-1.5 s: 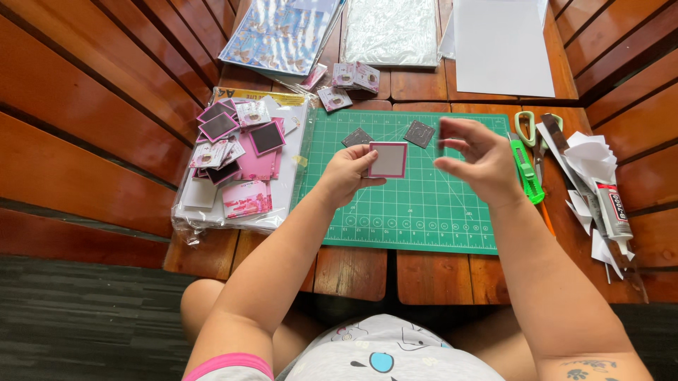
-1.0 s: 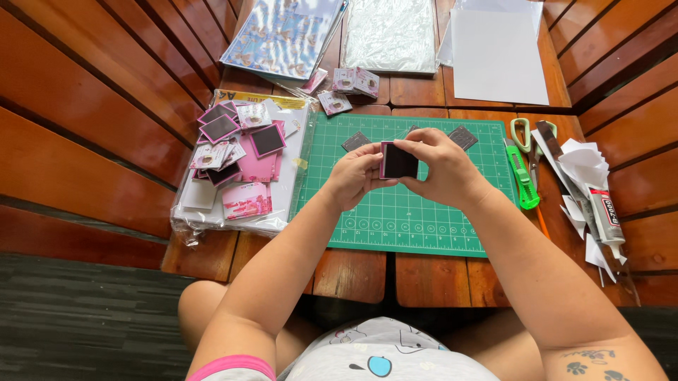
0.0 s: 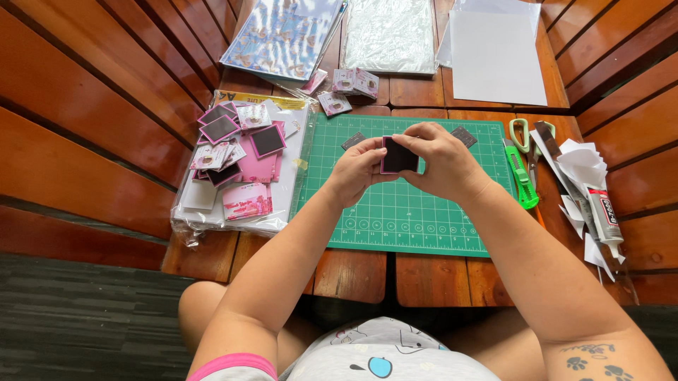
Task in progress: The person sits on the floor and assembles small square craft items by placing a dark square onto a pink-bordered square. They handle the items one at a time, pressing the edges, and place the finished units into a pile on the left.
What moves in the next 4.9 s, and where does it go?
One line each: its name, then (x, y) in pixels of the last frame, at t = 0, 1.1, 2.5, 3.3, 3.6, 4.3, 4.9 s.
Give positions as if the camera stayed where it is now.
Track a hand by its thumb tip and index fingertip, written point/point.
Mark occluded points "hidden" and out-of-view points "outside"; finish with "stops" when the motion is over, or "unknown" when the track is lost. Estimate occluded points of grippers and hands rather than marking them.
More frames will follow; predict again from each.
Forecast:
pink-bordered square card: (398, 156) (402, 148) (402, 148) (404, 149) (406, 150) (409, 145) (407, 159)
left hand: (384, 151)/(395, 142) (391, 144)/(398, 135) (398, 149)/(401, 133) (398, 147)/(404, 133) (402, 149)/(407, 135) (415, 159)/(407, 147) (413, 154)/(406, 144)
right hand: (405, 174)/(399, 141) (406, 167)/(408, 105) (404, 168)/(406, 109) (419, 137)/(419, 139) (421, 137)/(422, 141) (407, 165)/(416, 159) (409, 153)/(413, 150)

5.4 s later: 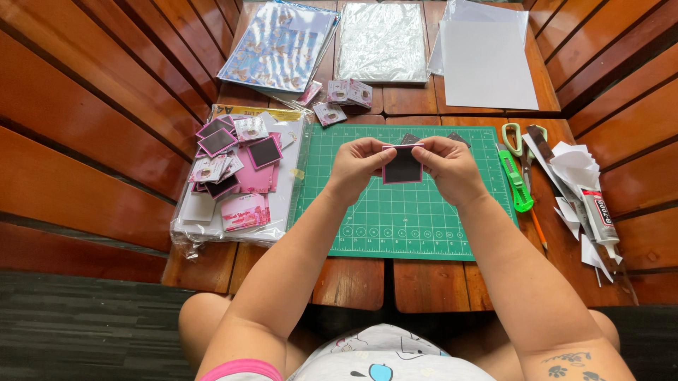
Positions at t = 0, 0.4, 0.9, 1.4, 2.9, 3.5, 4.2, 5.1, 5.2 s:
pink-bordered square card: (403, 164) (405, 155) (402, 142) (389, 150) (372, 169) (248, 133) (251, 139) stops
dark magnet square: (403, 165) (405, 155) (402, 142) (388, 150) (371, 169) (249, 132) (251, 139) stops
pink-bordered square card: (360, 92) (360, 92) (360, 92) (360, 92) (360, 92) (360, 92) (354, 90) (379, 136) (382, 141)
left hand: (396, 151)/(394, 150) (409, 164)/(402, 158) (405, 161)/(395, 157) (399, 155)/(389, 150) (367, 150)/(368, 153) (242, 127)/(237, 121) (280, 140)/(271, 128) (371, 142)/(374, 126) (374, 146)/(375, 129)
right hand: (414, 148)/(413, 149) (421, 139)/(419, 141) (402, 154)/(408, 154) (395, 168)/(402, 167) (384, 149)/(384, 152) (381, 116)/(384, 108) (357, 110)/(355, 84) (379, 170)/(389, 114) (386, 176)/(394, 113)

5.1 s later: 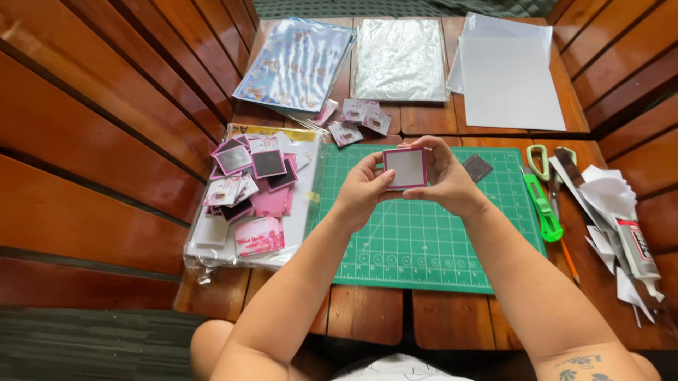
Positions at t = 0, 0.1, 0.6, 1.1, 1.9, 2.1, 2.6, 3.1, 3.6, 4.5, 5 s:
pink-bordered square card: (405, 167) (408, 172) (344, 173) (324, 180) (384, 178) (386, 175) (403, 185) (391, 181) (396, 181) stops
dark magnet square: (372, 175) (372, 175) (372, 175) (375, 181) (395, 186) (396, 183) (406, 184) (403, 182) stops
left hand: (395, 170)/(396, 152) (398, 174)/(398, 155) (334, 177)/(332, 161) (323, 193)/(331, 173) (400, 205)/(391, 173) (404, 201)/(395, 172) (401, 179)/(402, 166) (376, 192)/(375, 153) (380, 184)/(383, 153) stops
right hand: (403, 200)/(414, 142) (410, 207)/(419, 140) (370, 195)/(382, 163) (385, 199)/(384, 157) (405, 211)/(411, 168) (402, 209)/(410, 168) (390, 186)/(416, 158) (406, 200)/(403, 165) stops

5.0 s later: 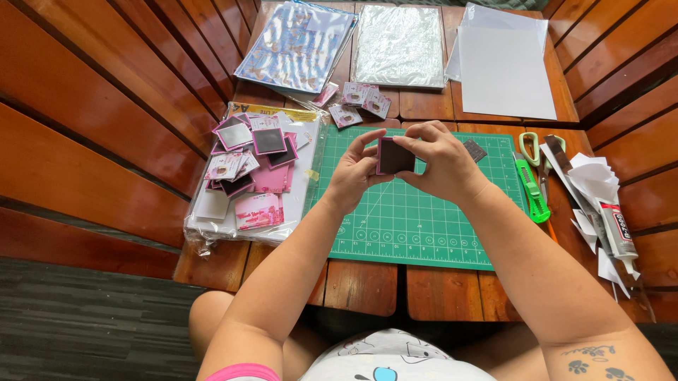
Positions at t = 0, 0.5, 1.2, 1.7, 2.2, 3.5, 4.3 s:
left hand: (379, 158)/(384, 131) (380, 156)/(383, 130) (387, 158)/(383, 130) (385, 156)/(383, 129) (385, 157)/(383, 132) (384, 156)/(382, 129) (394, 154)/(393, 131)
right hand: (401, 173)/(396, 141) (399, 172)/(394, 139) (401, 172)/(397, 141) (399, 172)/(395, 140) (396, 175)/(394, 142) (408, 171)/(411, 138) (420, 151)/(422, 135)

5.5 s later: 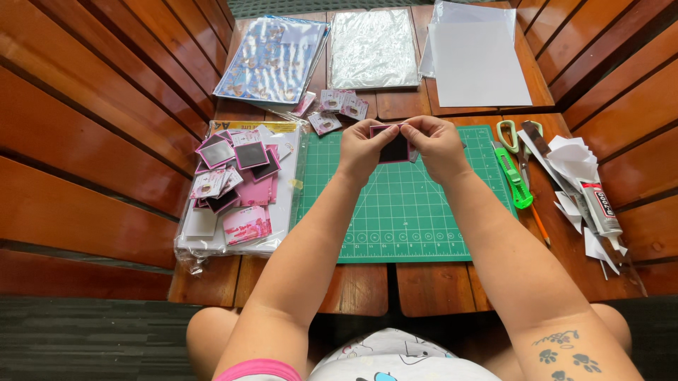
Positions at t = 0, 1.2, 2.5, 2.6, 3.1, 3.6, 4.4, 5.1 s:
pink-bordered square card: (391, 144) (394, 137) (393, 159) (395, 159) (393, 161) (397, 154) (379, 156) (243, 140)
dark magnet square: (392, 146) (394, 137) (393, 159) (395, 159) (393, 162) (396, 154) (378, 156) (317, 150)
left hand: (399, 128)/(393, 129) (400, 149)/(390, 147) (397, 155)/(392, 153) (399, 155)/(390, 147) (395, 152)/(390, 147) (397, 162)/(390, 157) (373, 164)/(371, 156) (252, 142)/(238, 140)
right hand: (402, 125)/(400, 125) (398, 150)/(401, 146) (394, 163)/(399, 145) (394, 162)/(401, 149) (401, 148)/(403, 149) (407, 138)/(406, 141) (388, 170)/(387, 161) (420, 142)/(421, 135)

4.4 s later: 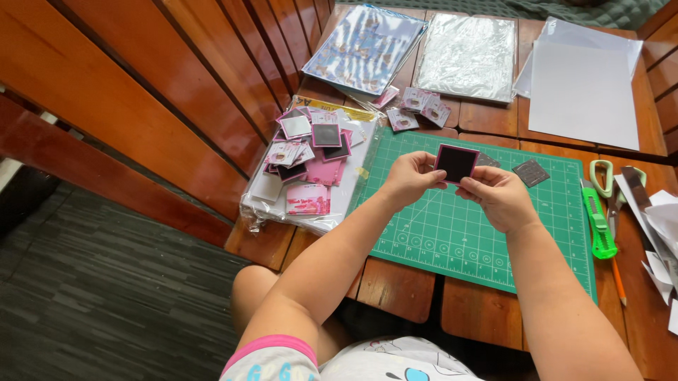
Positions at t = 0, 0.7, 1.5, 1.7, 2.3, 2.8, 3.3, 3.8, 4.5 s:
pink-bordered square card: (456, 164) (322, 119) (336, 126) stops
dark magnet square: (456, 164) (393, 144) (336, 126) stops
pink-bordered square card: (435, 112) (435, 112) (435, 107) (421, 145) (435, 194) (438, 195) (444, 194) stops
dark magnet square: (486, 162) (486, 162) (486, 162) (486, 162) (486, 162) (486, 165) (475, 180) (479, 153) (495, 168)
left hand: (446, 171)/(445, 162) (328, 124)/(316, 119) (402, 171)/(397, 153) (413, 177)/(412, 138) (425, 187)/(427, 188) (424, 185)/(425, 184) (467, 204)/(462, 164) (476, 150)/(478, 157) (453, 154)/(452, 162)
right hand: (462, 180)/(463, 171) (501, 160)/(504, 153) (427, 124)/(440, 104) (424, 156)/(427, 149) (485, 182)/(495, 152) (483, 182)/(486, 149) (478, 201)/(470, 143) (481, 187)/(500, 135) (485, 188)/(499, 152)

